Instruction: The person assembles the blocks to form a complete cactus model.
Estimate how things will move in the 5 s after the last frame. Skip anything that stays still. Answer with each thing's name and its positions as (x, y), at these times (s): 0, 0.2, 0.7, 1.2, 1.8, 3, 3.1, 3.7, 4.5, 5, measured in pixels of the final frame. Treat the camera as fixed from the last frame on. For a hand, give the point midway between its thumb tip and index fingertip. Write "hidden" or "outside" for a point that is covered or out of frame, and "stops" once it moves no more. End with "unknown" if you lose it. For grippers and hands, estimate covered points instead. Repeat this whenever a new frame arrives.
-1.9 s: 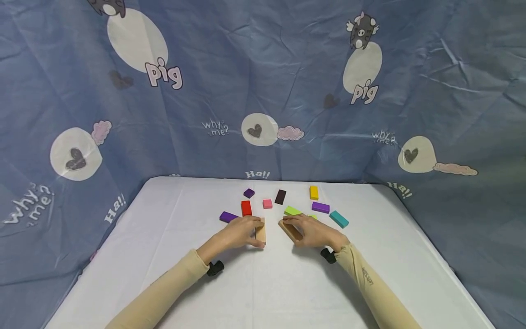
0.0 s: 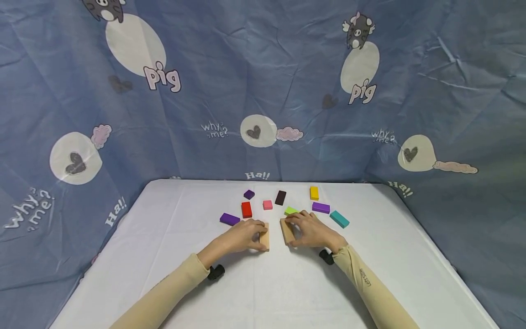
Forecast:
long light wooden block: (265, 237) (266, 239) (274, 252) (281, 268) (283, 270) stops
left hand: (261, 240) (263, 243) (271, 256) (278, 273) (280, 275) (279, 282) (279, 282) (279, 281) (278, 278) (278, 277)

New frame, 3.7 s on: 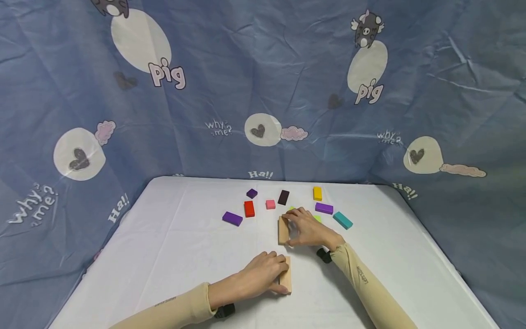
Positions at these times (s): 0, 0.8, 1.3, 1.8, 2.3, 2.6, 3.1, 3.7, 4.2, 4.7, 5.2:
long tan wooden block: (283, 230) (283, 235) (283, 238) stops
small lime green cube: (318, 218) (318, 218) (318, 218) (318, 218) (318, 218) (318, 218) (318, 218) (316, 220) (310, 225) (303, 226) (293, 223)
left hand: (282, 282) (281, 278) (281, 278) (281, 277) (283, 268) stops
right hand: (278, 230) (278, 234) (278, 236) (278, 239) (288, 224) (302, 215) (311, 216) (312, 220) (307, 225) (299, 225) (290, 222)

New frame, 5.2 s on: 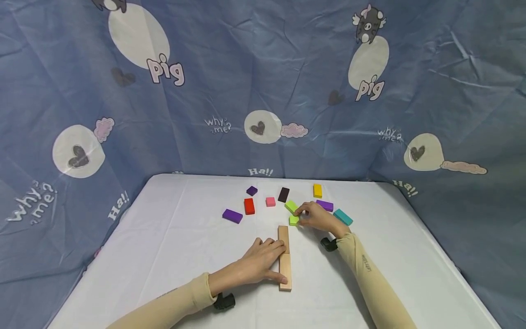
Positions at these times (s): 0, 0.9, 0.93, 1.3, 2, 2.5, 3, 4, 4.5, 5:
small lime green cube: (293, 220) (284, 219) stops
purple rectangular block: (325, 206) (325, 206) (325, 206) (325, 206) (325, 206) (325, 206) (325, 206) (324, 206) (323, 206) (316, 213)
right hand: (290, 219) (279, 217) (279, 217) (279, 220) (279, 221) (279, 219) (294, 207) (320, 202) (319, 204) (312, 211)

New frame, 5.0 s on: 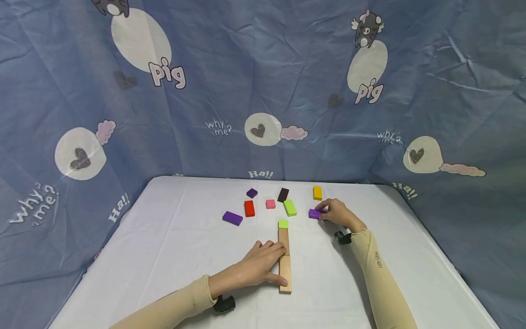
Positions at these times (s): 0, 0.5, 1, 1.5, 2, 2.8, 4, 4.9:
purple rectangular block: (316, 215) (309, 221) (302, 230) (298, 233) stops
right hand: (312, 213) (305, 221) (298, 230) (294, 233) (292, 234) (297, 223) (338, 220) (332, 217)

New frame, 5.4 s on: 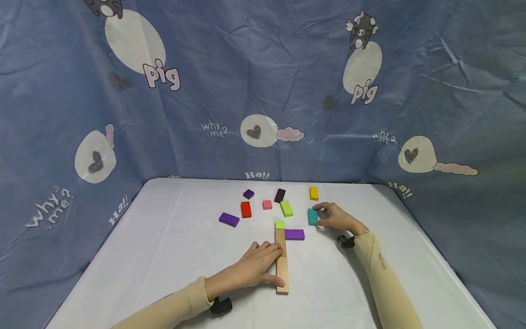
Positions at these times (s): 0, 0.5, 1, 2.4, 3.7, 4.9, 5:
teal rectangular block: (313, 217) (303, 219) stops
yellow rectangular block: (314, 194) (314, 194) (314, 194) (314, 194) (314, 194) (304, 200) (303, 201)
right hand: (309, 216) (299, 218) (298, 220) (302, 211) (311, 191) (300, 200) (299, 200)

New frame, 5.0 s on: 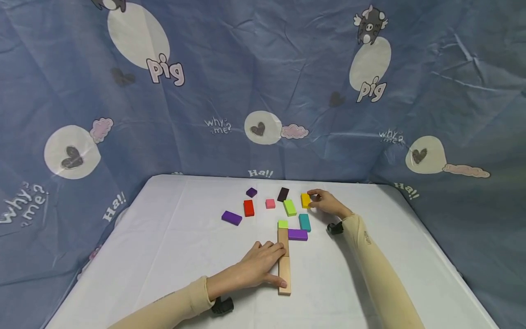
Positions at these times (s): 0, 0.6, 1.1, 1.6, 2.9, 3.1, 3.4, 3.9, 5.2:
left hand: (282, 268) (282, 268) (282, 269) (284, 270) (283, 265) (285, 250) (282, 209) (283, 203) (280, 205)
right hand: (302, 199) (299, 203) (299, 205) (299, 206) (298, 213) stops

